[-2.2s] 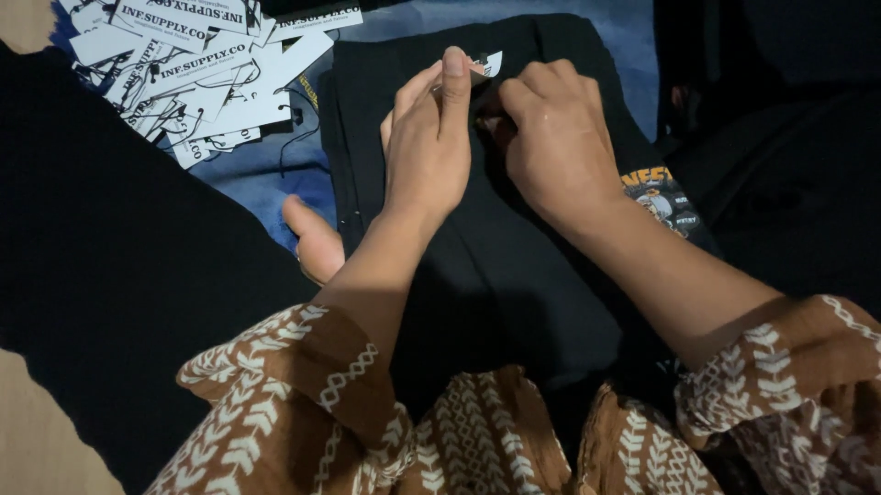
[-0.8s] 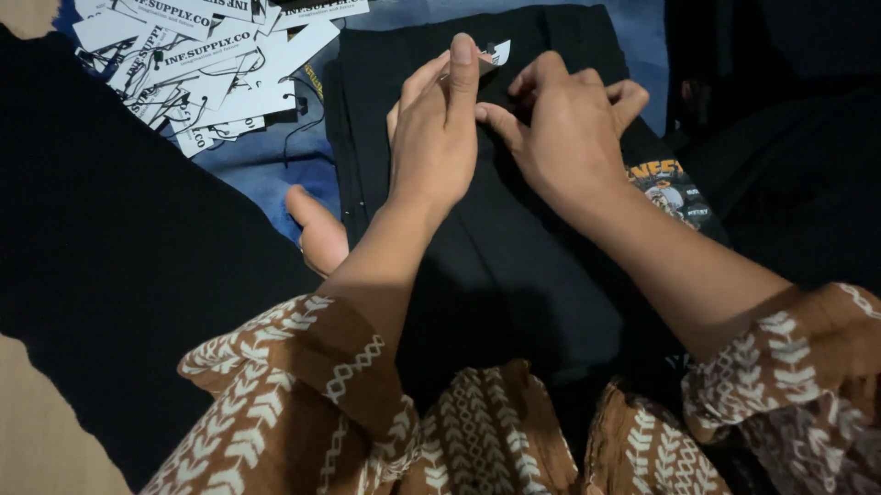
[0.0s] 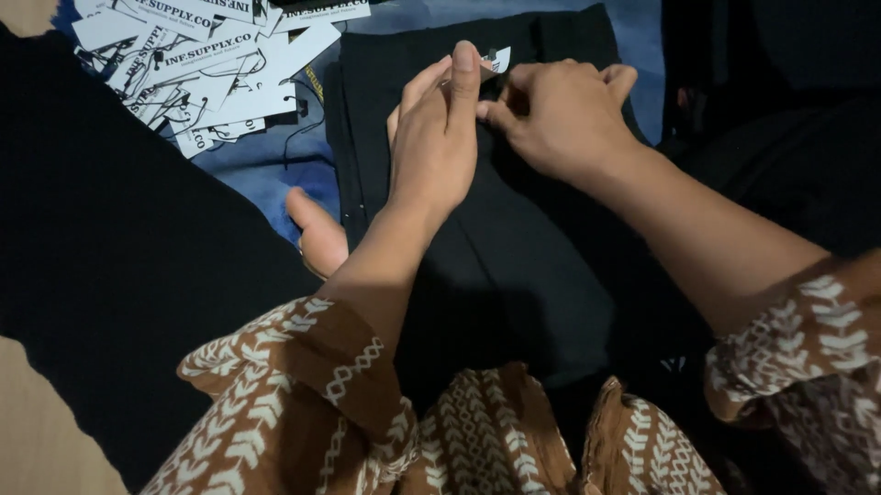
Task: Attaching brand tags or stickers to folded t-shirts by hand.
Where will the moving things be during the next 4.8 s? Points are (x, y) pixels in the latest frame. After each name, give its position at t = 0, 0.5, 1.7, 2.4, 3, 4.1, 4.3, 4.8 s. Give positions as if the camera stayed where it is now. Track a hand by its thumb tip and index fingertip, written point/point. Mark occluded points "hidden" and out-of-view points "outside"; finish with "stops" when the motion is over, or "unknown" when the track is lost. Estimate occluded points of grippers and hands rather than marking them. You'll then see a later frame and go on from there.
folded black t-shirt with colorful print: (509, 213) (509, 213) (509, 213) (497, 228) (505, 222) (494, 227) (485, 236) (499, 224)
white brand tag: (491, 60) (490, 63) (506, 109) (506, 109) (506, 123) (490, 120) (484, 127) (491, 122)
left hand: (466, 67)/(498, 77) (464, 72)/(492, 81) (468, 93)/(468, 85) (404, 116)/(364, 70) (386, 99)/(370, 84) (354, 88)/(329, 52) (358, 113)/(326, 65) (536, 173)/(489, 76)
right hand: (484, 107)/(516, 130) (507, 135)/(512, 101) (549, 106)/(528, 54) (584, 118)/(612, 68) (588, 105)/(623, 95) (580, 110)/(617, 108) (579, 122)/(621, 111) (539, 149)/(515, 100)

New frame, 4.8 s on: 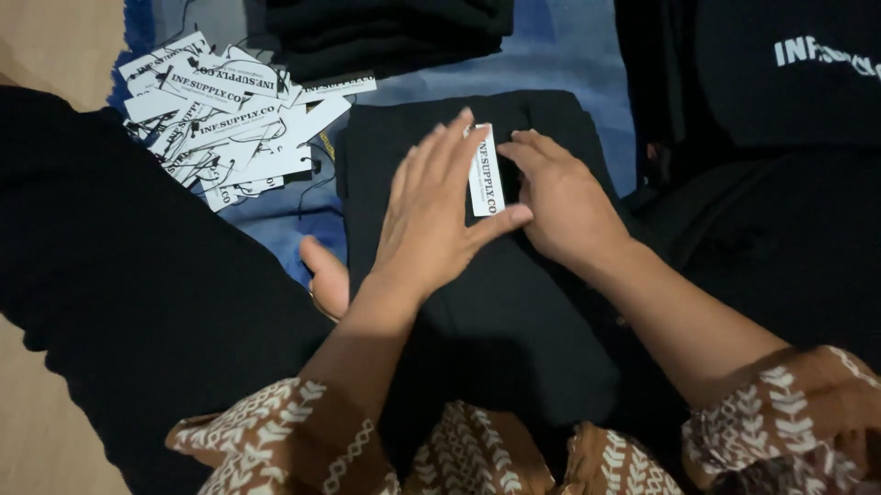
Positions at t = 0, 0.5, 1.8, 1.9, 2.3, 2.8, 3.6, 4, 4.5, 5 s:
left hand: (528, 216)/(482, 128) (506, 183)/(479, 138) (497, 165)/(475, 130) (497, 164)/(475, 135) (494, 158)/(474, 136) (503, 168)/(478, 139) (376, 166)/(336, 139) (365, 161)/(339, 160) (364, 158)/(343, 143) (381, 173)/(367, 133)
right hand: (531, 192)/(507, 147) (534, 186)/(495, 147) (532, 194)/(488, 160) (512, 192)/(488, 170) (497, 180)/(496, 173) (497, 189)/(498, 177) (558, 161)/(579, 117) (563, 156)/(595, 132) (574, 137)/(594, 114) (566, 171)/(554, 164)

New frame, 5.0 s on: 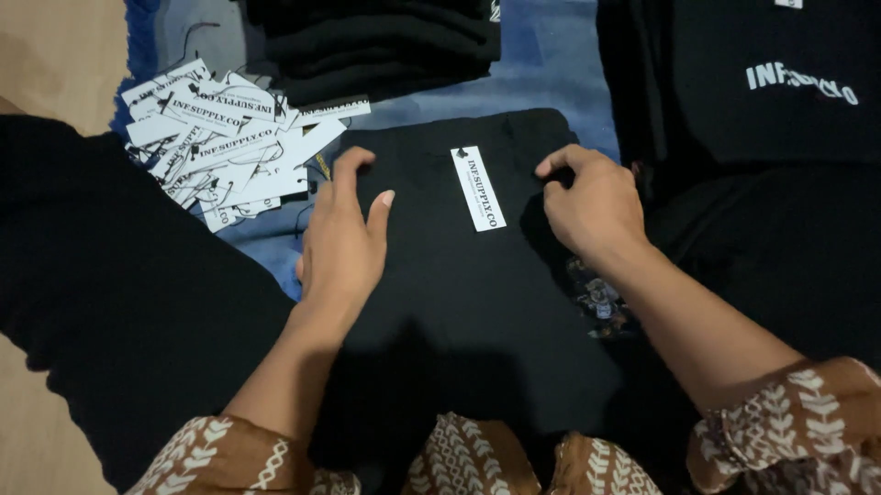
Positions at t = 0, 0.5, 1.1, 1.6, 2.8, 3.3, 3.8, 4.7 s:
folded black t-shirt with colorful print: (479, 282) (472, 269) (570, 194) (676, 153) (697, 76) (757, 49) stops
white brand tag: (478, 188) (476, 167) (597, 56) outside outside outside stops
left hand: (380, 195)/(366, 158) (374, 177)/(380, 161) (454, 62)/(467, 25) outside (583, 89)/(581, 24) (549, 102)/(542, 70) (426, 162)/(419, 141) (403, 187)/(341, 131)
right hand: (556, 189)/(544, 183) (552, 194)/(539, 162) (694, 116)/(673, 93) outside/(865, 14) (819, 154)/(818, 99) (727, 87)/(728, 46) (493, 153)/(480, 135) (476, 178)/(472, 136)

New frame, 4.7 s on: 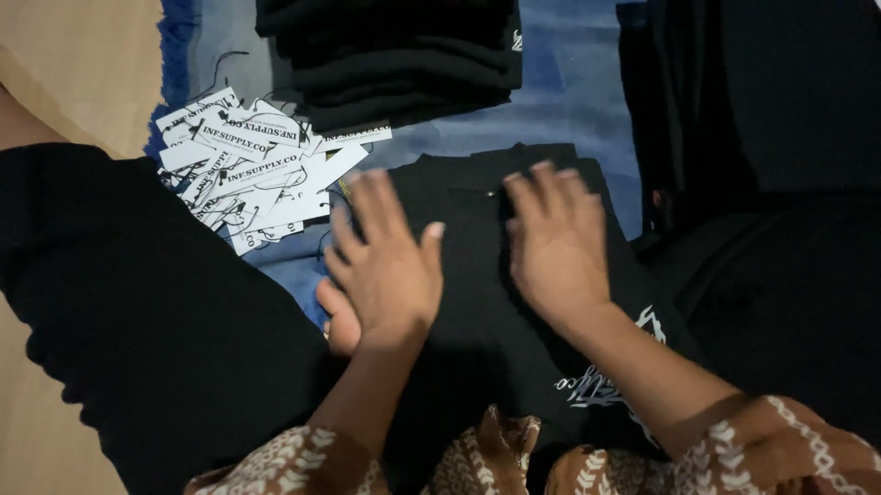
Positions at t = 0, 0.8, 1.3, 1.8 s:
folded black t-shirt with white star print: (489, 309) (498, 308) (491, 314) (470, 332)
left hand: (437, 227)/(376, 173) (393, 211)/(346, 218) (376, 196)/(341, 192) (365, 214)/(327, 205)
right hand: (514, 220)/(508, 177) (536, 218)/(585, 215) (526, 202)/(568, 205) (527, 258)/(550, 198)

